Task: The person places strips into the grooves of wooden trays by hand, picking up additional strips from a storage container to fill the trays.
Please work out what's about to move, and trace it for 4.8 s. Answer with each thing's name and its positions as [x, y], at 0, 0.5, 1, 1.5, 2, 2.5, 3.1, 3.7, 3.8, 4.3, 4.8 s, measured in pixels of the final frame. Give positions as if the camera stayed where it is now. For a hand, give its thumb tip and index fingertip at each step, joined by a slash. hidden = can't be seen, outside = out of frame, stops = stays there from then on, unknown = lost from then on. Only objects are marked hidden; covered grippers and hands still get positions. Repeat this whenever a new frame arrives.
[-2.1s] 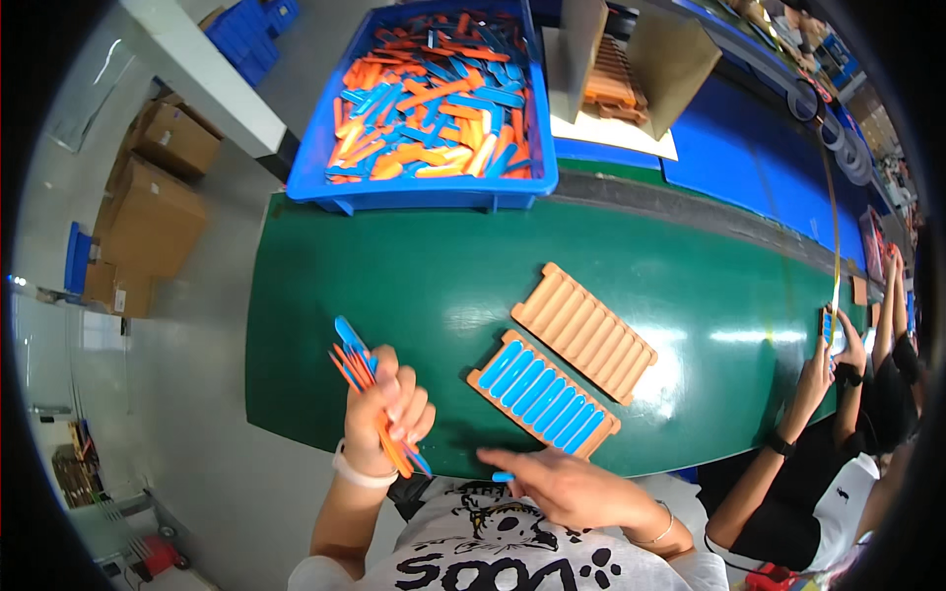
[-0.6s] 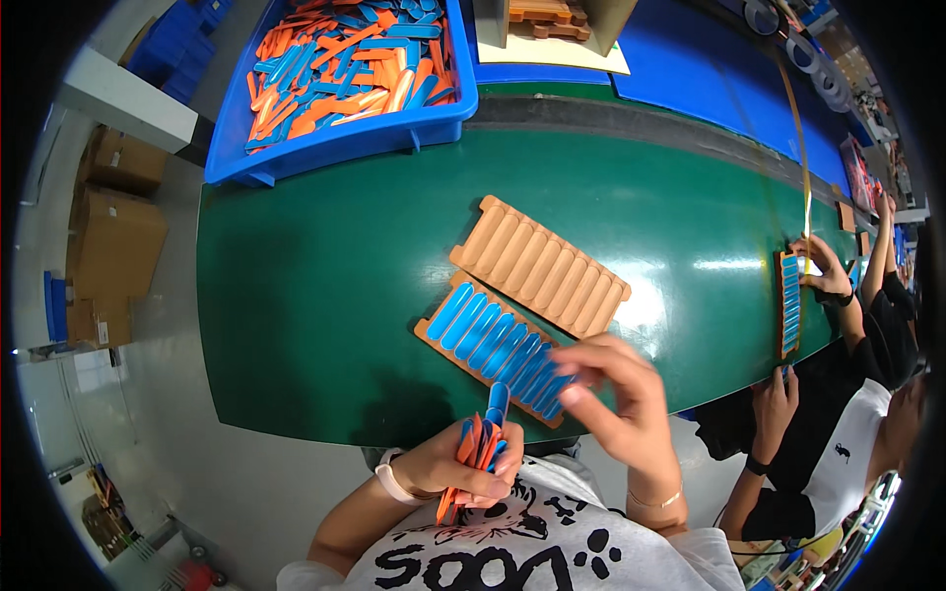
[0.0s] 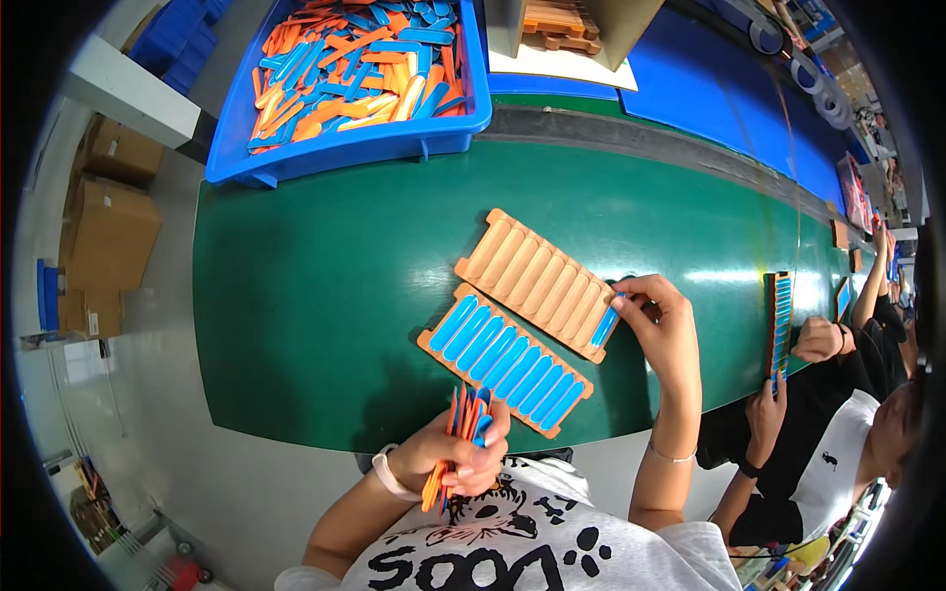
bundle of blue and orange strips: [460, 440] [472, 438] [447, 432] [462, 419] [460, 474] [478, 486] [451, 450] [442, 445] [441, 449] [442, 484] [456, 496]
blue strip: hidden hidden [594, 293] [496, 392] [610, 302] [591, 322] stops
blue strip: hidden hidden hidden hidden hidden hidden [467, 403] [594, 300] [585, 313] [578, 315] [578, 315]
blue strip: hidden hidden hidden hidden hidden hidden hidden hidden hidden [462, 429] [542, 314]
left hand: [490, 463]/[483, 443] [502, 460]/[502, 444] [484, 438]/[472, 423] [501, 418]/[488, 406] [494, 492]/[485, 469] [507, 516]/[503, 495] [474, 469]/[498, 449] [466, 451]/[485, 447] [462, 454]/[484, 450] [449, 492]/[478, 495] [482, 517]/[494, 510]
right hand: [617, 302]/[623, 287] [521, 385]/[508, 357] [613, 284]/[611, 272] [516, 413]/[508, 366] [615, 292]/[629, 277] [563, 385]/[556, 354] [498, 432]/[483, 405] [615, 282]/[618, 274] [601, 289]/[603, 272] [479, 428]/[466, 412] [545, 325]/[543, 313]

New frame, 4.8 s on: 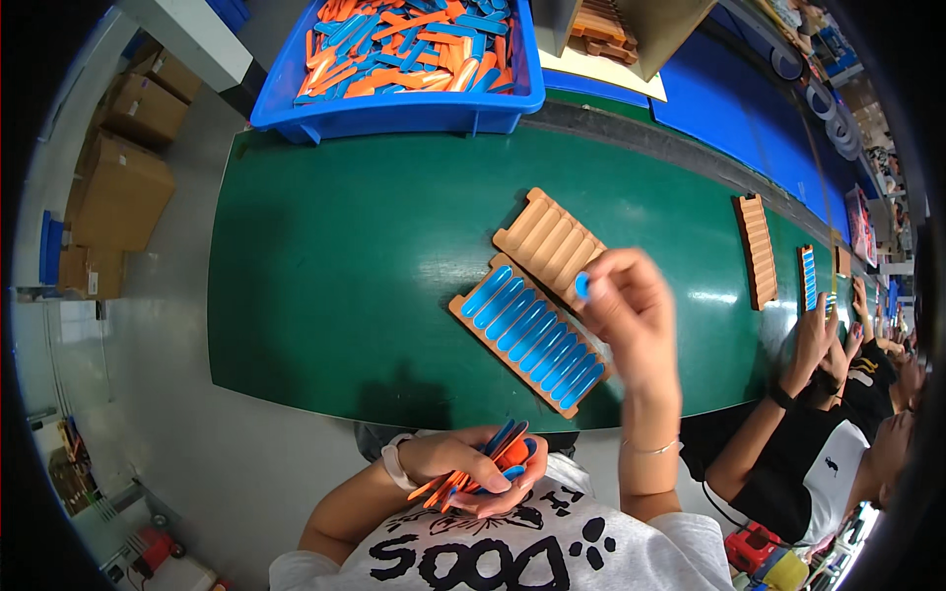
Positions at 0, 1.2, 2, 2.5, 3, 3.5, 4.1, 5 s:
bundle of blue and orange strips: [480, 465] [471, 429] [462, 417] [465, 422] [468, 418] [459, 394] [444, 391] [421, 366]
blue strip: hidden hidden [493, 395] [520, 382] [617, 245] [582, 262] [586, 266] [571, 277]
left hand: [509, 487]/[517, 484] [516, 426]/[515, 429] [494, 423]/[509, 386] [502, 403]/[517, 406] [504, 402]/[500, 410] [485, 363]/[484, 375] [468, 354]/[468, 369] [413, 308]/[424, 326]
right hand: [584, 297]/[582, 287] [617, 270]/[619, 272] [506, 401]/[510, 373] [507, 385]/[497, 353] [628, 243]/[629, 230] [594, 255]/[592, 213] [608, 268]/[602, 210] [455, 435]/[470, 412]

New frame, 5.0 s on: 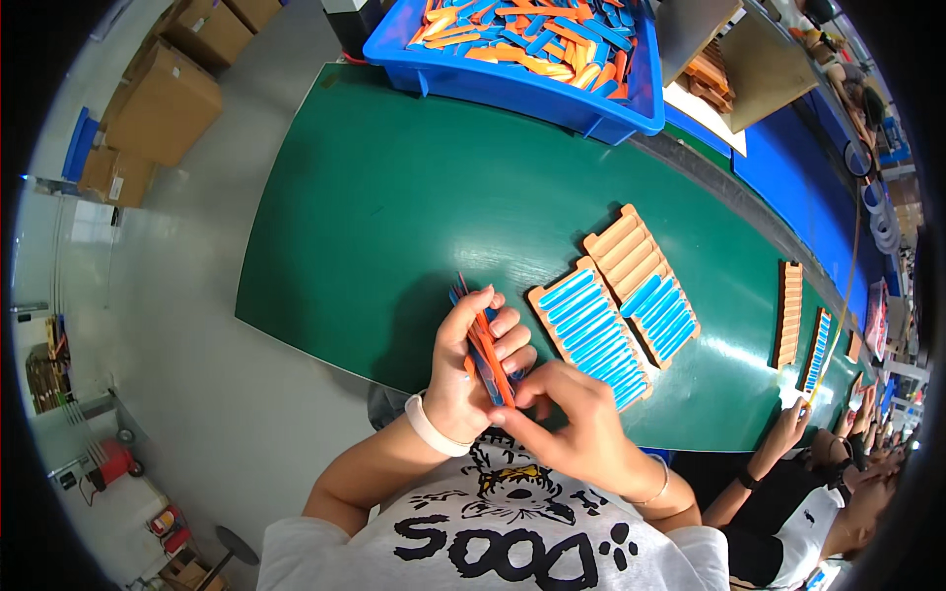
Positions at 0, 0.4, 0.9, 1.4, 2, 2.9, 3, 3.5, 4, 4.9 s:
bundle of blue and orange strips: [483, 347] [476, 328] [491, 321] [493, 361] [482, 364] [466, 362] stops
blue strip: hidden hidden hidden [533, 345] [640, 269] [633, 277] [634, 278] hidden hidden [637, 273]
blue strip: hidden hidden [557, 301] [557, 301] [557, 301] [557, 301] [557, 301] [553, 297] [583, 296] [631, 263]
left hand: [488, 288]/[496, 308] [470, 275]/[482, 292] [514, 306]/[507, 283] [534, 361]/[521, 334] [515, 353]/[514, 338] [491, 360]/[496, 337] [492, 359]/[497, 336] [491, 358]/[500, 332] [498, 357]/[504, 335] [499, 364]/[500, 338]
right hand: [505, 422]/[526, 402] [524, 395]/[542, 396] [518, 354]/[529, 344] [543, 350]/[554, 330] [655, 249]/[662, 245] [645, 265]/[659, 247] [645, 269]/[658, 250] [558, 305]/[555, 282] [592, 315]/[582, 270] [642, 265]/[654, 239]

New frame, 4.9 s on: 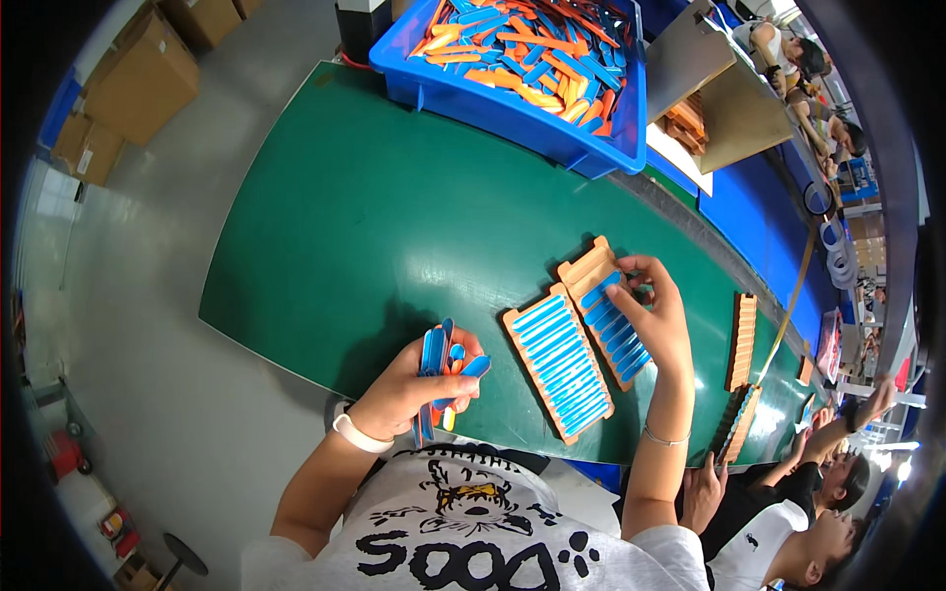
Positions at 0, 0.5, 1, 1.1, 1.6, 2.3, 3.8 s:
bundle of blue and orange strips: [440, 378] [440, 376] [442, 373] [445, 374] [447, 375] [445, 378] [475, 411]
blue strip: hidden [476, 366] [609, 270] [599, 276] [596, 281] [597, 278] hidden
left hand: [475, 383]/[475, 357] [479, 384]/[475, 370] [474, 372]/[480, 333] [474, 368]/[477, 330] [474, 366]/[473, 333] [476, 367]/[473, 340] [508, 421]/[511, 369]
right hand: [609, 294]/[623, 269] [501, 363]/[503, 353] [632, 266]/[630, 264] [620, 269]/[623, 264] [612, 272]/[620, 254] [498, 438]/[489, 439] [612, 268]/[623, 259]

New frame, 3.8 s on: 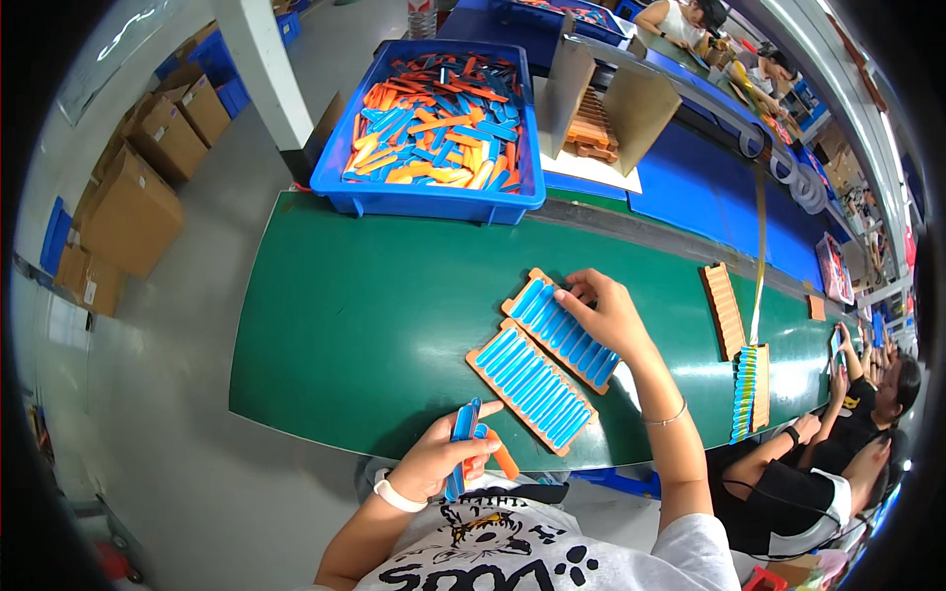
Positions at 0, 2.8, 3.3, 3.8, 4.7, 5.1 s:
bundle of blue and orange strips: [470, 446] [425, 413] [424, 417] [440, 429] [463, 478] [474, 492]
blue strip: hidden hidden hidden hidden [556, 445] [531, 436]
left hand: [496, 446]/[497, 406] [439, 390]/[430, 369] [436, 396]/[427, 371] [459, 409]/[449, 386] [486, 463]/[485, 449] [504, 488]/[504, 468]

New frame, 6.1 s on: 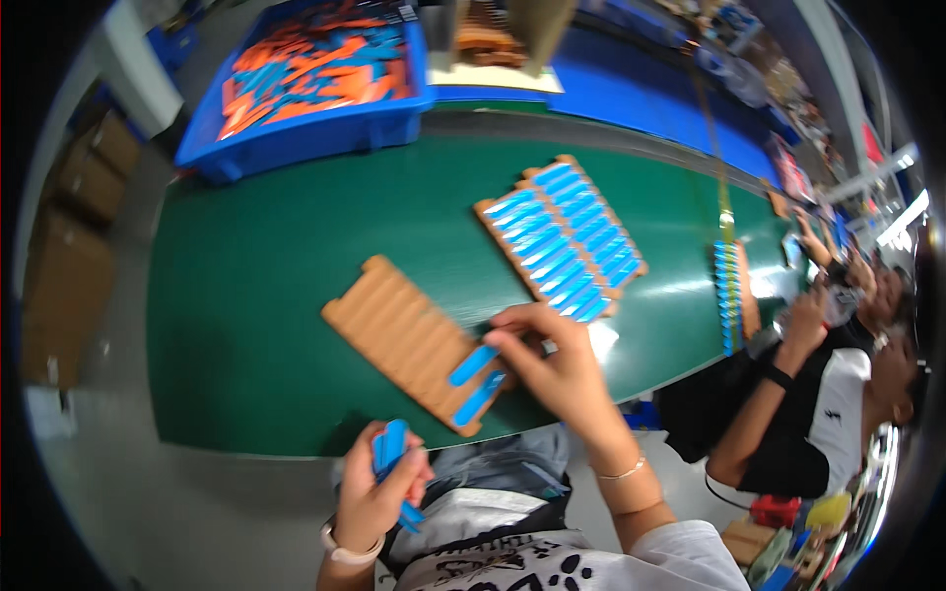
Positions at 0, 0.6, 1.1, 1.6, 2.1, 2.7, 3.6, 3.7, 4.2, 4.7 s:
bundle of blue and orange strips: [393, 470] [393, 469] [427, 469] [424, 463] [422, 459] [376, 458] [410, 460] [412, 459] [397, 458] [416, 455]
blue strip: [475, 363] [452, 394] [437, 395] stops
blue strip: hidden hidden [417, 446] [454, 415] [459, 409] [462, 373] [425, 384] stops
blue strip: hidden hidden hidden hidden hidden hidden [420, 433] [437, 428] [459, 353] [434, 366]
left hand: [420, 451]/[411, 442] [423, 452]/[413, 450] [460, 459]/[443, 445] [442, 447]/[451, 439] [440, 450]/[436, 460] [389, 445]/[390, 460] [427, 446]/[427, 452] [432, 446]/[434, 451] [415, 442]/[421, 448] [432, 437]/[448, 450]
right hand: [494, 343]/[500, 328] [481, 367]/[484, 343] [447, 443]/[448, 415] [474, 397]/[471, 385] [459, 432]/[457, 420] [485, 350]/[493, 345] [438, 446]/[427, 422] [448, 425]/[437, 410] [465, 350]/[477, 319] [438, 415]/[444, 411]

